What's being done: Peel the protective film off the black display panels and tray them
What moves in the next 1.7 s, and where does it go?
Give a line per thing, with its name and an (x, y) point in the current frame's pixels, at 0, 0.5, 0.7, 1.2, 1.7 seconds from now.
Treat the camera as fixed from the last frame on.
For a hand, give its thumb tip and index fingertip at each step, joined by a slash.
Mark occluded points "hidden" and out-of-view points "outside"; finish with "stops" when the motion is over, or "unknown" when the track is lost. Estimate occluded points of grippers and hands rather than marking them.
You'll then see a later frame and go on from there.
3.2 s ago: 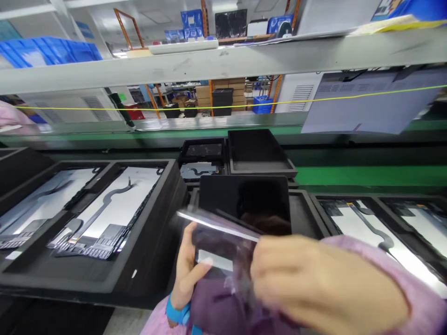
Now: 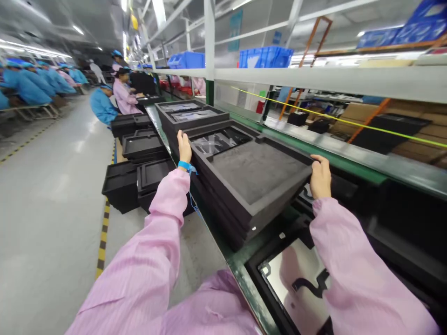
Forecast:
black display panel: (299, 284) (299, 284) (298, 283) (314, 286) (342, 312)
right hand: (313, 162)/(311, 156) (315, 234)/(309, 232) (327, 260)/(329, 254) (347, 249)/(351, 257) unknown

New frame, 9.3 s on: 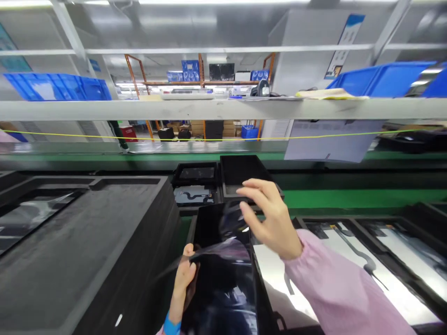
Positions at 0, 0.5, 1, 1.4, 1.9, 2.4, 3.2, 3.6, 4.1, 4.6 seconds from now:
black display panel: (223, 263) (220, 263) (224, 270) (225, 271) (225, 269) (223, 266) (223, 272) (223, 272) (218, 268) (220, 267)
yellow sheet of red stickers: (325, 94) (318, 92) (336, 69) (178, 251) (183, 288) (181, 313) (183, 315) (187, 314) (195, 313) (201, 312)
right hand: (249, 202)/(242, 193) (333, 96)/(329, 98) (342, 98)/(342, 78) (234, 303)/(217, 294) (218, 265)/(203, 260) (209, 252)/(201, 251) (210, 255)/(202, 253) (214, 257)/(207, 263) (239, 208)/(240, 210) (239, 199)/(249, 198)

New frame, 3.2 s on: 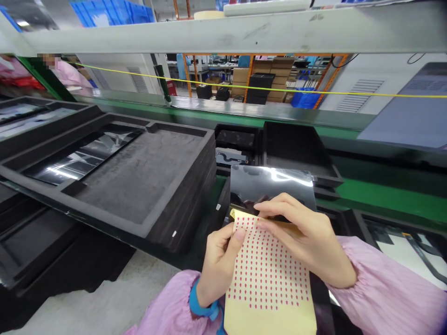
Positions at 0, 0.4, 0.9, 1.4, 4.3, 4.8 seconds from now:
black display panel: (274, 237) (274, 237) (268, 231) (268, 231) (247, 233) (245, 236)
left hand: (244, 227)/(260, 234) (247, 229)/(259, 242) (239, 226)/(252, 234) (237, 231)/(251, 234) (223, 209)/(219, 189) (226, 213)/(229, 190)
right hand: (264, 217)/(257, 213) (268, 221)/(262, 224) (309, 180)/(308, 182) (307, 169)/(318, 172) unknown

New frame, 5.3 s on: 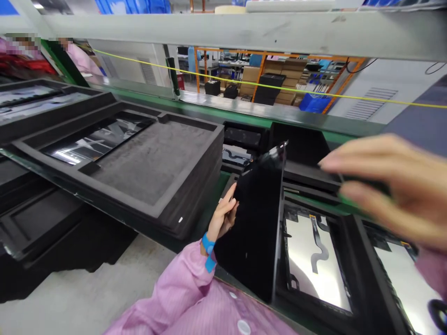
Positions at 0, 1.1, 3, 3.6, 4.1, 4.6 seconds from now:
black display panel: (255, 223) (271, 228) (254, 228) (321, 253) (315, 216) (264, 207)
left hand: (236, 199)/(237, 185) (246, 204)/(233, 174) (225, 201)/(226, 182) (246, 190)/(234, 151) (258, 171)/(250, 143) (238, 181)/(234, 169)

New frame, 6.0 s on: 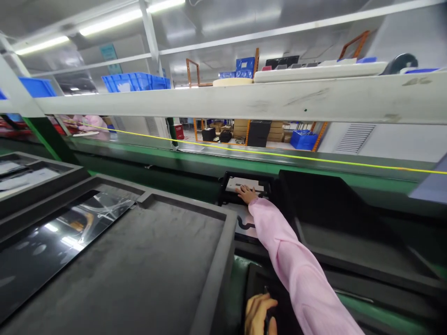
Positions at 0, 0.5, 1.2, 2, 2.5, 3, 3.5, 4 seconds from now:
blue ballpoint pen: (423, 71) (423, 71) outside hidden hidden hidden outside outside
right hand: (237, 198)/(237, 191) (301, 190)/(289, 187) outside unknown

